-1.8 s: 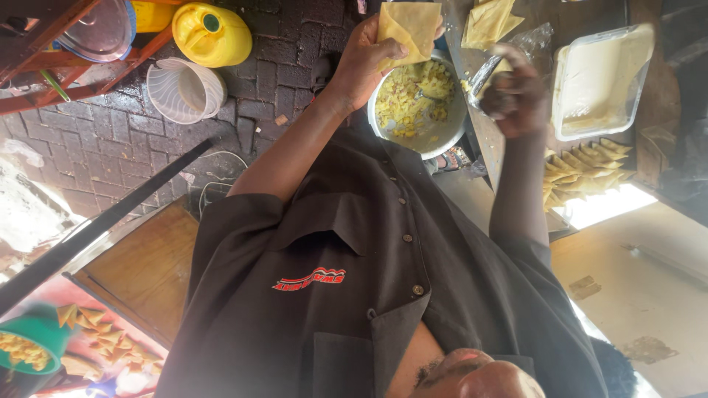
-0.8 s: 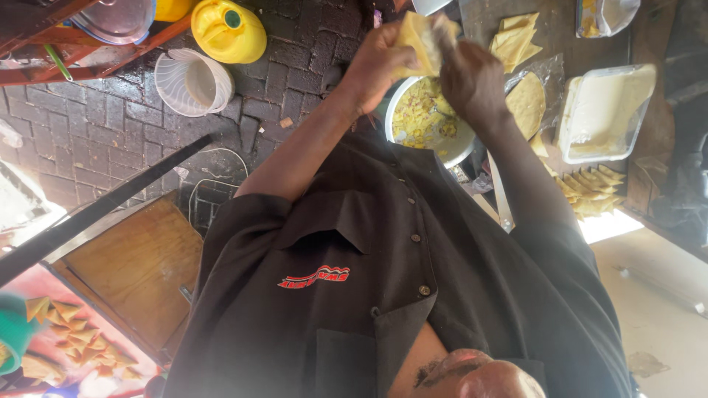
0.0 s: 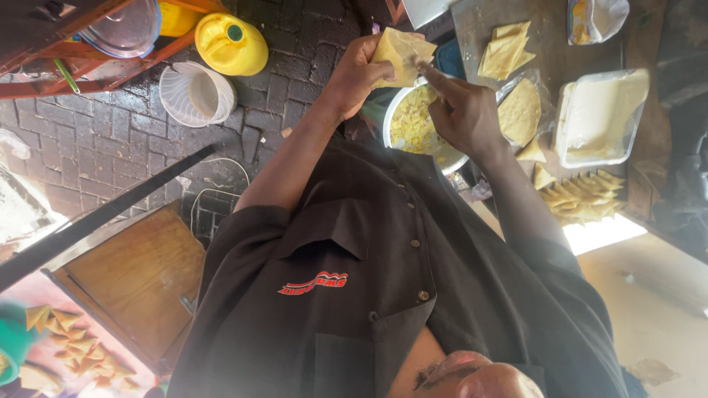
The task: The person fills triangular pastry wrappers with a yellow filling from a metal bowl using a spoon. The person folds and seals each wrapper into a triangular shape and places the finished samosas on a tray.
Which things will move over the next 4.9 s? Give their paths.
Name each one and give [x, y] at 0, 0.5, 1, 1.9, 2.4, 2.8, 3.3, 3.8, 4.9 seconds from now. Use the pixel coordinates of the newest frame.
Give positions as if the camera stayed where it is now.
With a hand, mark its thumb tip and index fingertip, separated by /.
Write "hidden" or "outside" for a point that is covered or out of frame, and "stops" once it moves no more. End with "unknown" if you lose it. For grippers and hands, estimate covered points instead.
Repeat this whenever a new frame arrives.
filled triangular samosa: [402, 56] [410, 52] [406, 48] [408, 59] [425, 38] [412, 73] [406, 36] [405, 48] [421, 61]
left hand: [396, 71]/[418, 38] [404, 71]/[422, 43] [402, 69]/[413, 43] [420, 73]/[425, 62] [412, 42]/[432, 26] [427, 77]/[434, 71] [407, 54]/[410, 29] [423, 70]/[414, 37] [412, 56]/[428, 47]
right hand: [438, 92]/[417, 53] [443, 78]/[426, 42] [443, 60]/[438, 36] [408, 43]/[418, 29] [426, 68]/[454, 26] [432, 52]/[441, 5] [463, 22]/[459, 2] [440, 48]/[460, 16] [404, 72]/[444, 21]

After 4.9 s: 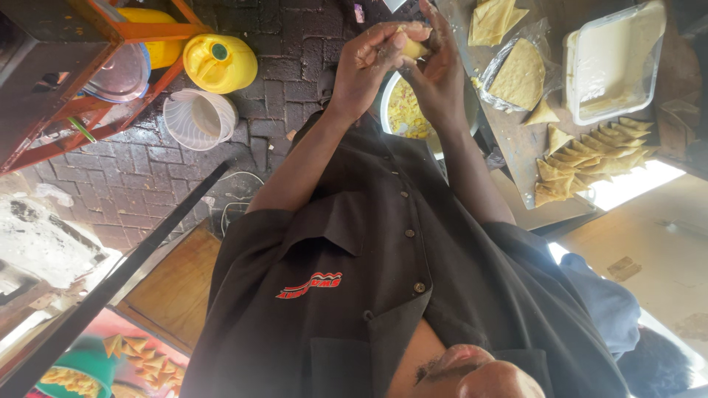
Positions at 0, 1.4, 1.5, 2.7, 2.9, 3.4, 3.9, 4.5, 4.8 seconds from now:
filled triangular samosa: [413, 48] [560, 87] [556, 87] [502, 81] stops
cone-shaped pastry wrapper: hidden hidden hidden [365, 5] outside [353, 3] [314, 30] [324, 30] [336, 23]
metal spoon: [451, 81] [451, 81] [451, 81] [451, 81] [451, 81] [451, 81] [440, 96] [424, 104] [401, 93]
left hand: [400, 44]/[417, 32] [356, 10]/outside [360, 14]/[361, 0] outside outside [373, 20]/outside [348, 35]/[325, 9] [357, 38]/[340, 16] [367, 35]/[351, 14]
right hand: [397, 60]/[434, 3] [565, 92]/[577, 77] [558, 59]/[568, 51] [372, 4]/outside outside [426, 8]/outside [430, 80]/[434, 63] [423, 98]/[421, 93] [400, 85]/[400, 70]

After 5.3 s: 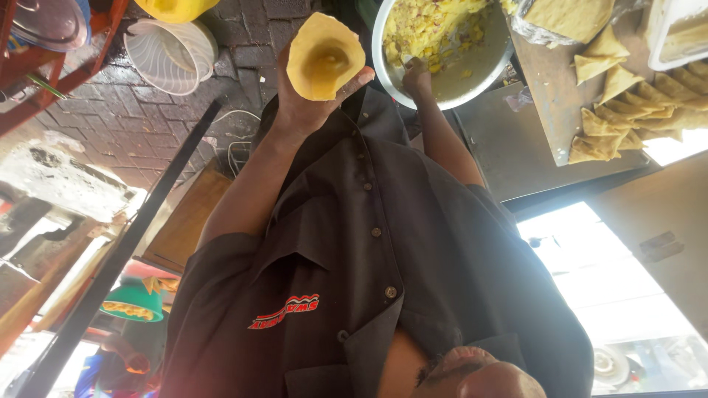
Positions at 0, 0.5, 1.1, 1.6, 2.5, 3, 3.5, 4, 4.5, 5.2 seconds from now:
cone-shaped pastry wrapper: [325, 57] [370, 42] [485, 157] [450, 156] [444, 124] [455, 149] [493, 147] [477, 144] [483, 124] [474, 56]
metal spoon: [407, 60] [452, 36] [487, 131] [469, 117] [485, 109] [470, 133] [469, 98] [480, 106] [463, 90] [489, 62]
left hand: [373, 74]/[350, 40] [391, 75]/[385, 35] [477, 195]/[493, 164] [451, 177]/[482, 152] [446, 155]/[476, 123] [458, 164]/[491, 153] [480, 167]/[518, 145] [479, 158]/[517, 147] [475, 144]/[505, 128] [473, 89]/[504, 53]
right hand: [408, 60]/[405, 55] [460, 88]/[459, 68] [474, 250]/[483, 251] [489, 239]/[483, 236] [488, 234]/[483, 231] [475, 235]/[477, 230] [471, 218]/[481, 211] [490, 215]/[498, 206] [480, 200]/[487, 194] [488, 167]/[500, 156]

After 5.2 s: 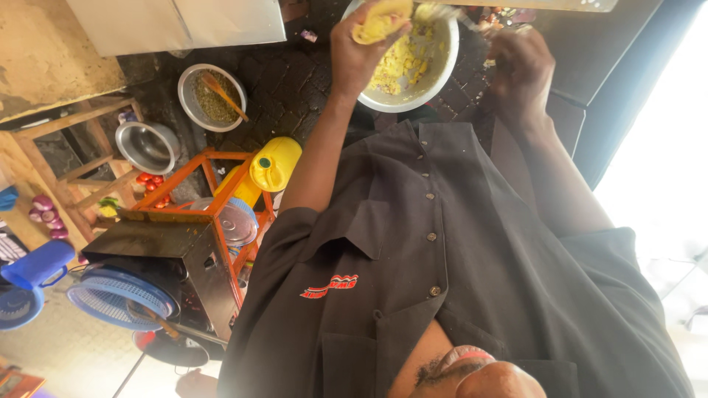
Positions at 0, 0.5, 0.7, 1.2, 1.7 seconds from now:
cone-shaped pastry wrapper: [382, 21] [371, 13] [393, 8] outside [443, 7]
left hand: [406, 33]/outside [393, 40]/[384, 9] [411, 33]/outside [449, 42]/[458, 12] [452, 33]/[454, 8]
right hand: [503, 58]/[488, 41] [411, 67]/[411, 64] [422, 32]/[428, 9] [455, 45]/[454, 19] [449, 27]/[458, 8]

